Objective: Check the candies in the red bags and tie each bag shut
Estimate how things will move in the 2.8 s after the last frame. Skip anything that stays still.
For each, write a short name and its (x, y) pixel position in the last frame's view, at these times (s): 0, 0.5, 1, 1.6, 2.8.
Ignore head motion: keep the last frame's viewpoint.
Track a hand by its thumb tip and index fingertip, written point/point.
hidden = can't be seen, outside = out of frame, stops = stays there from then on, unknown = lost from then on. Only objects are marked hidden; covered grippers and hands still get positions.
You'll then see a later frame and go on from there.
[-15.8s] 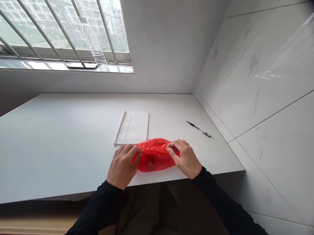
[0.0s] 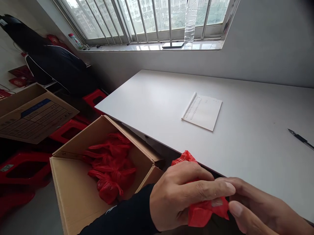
red plastic bag: (204, 199) (213, 198) (221, 195) (206, 167) (240, 173)
left hand: (221, 210)/(236, 189) (221, 201)/(235, 184) (219, 188)/(231, 172) (203, 162)/(216, 159) (216, 162)/(229, 155)

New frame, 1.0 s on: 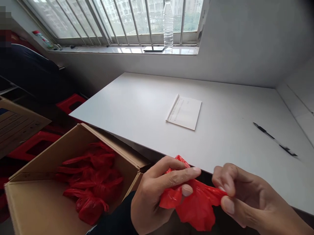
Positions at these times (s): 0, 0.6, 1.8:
red plastic bag: (194, 199) (181, 172) (211, 173)
left hand: (191, 194)/(201, 175) (179, 167)/(190, 163) (192, 165)/(202, 157)
right hand: (217, 191)/(228, 199) (207, 169)/(201, 167) (222, 170)/(227, 172)

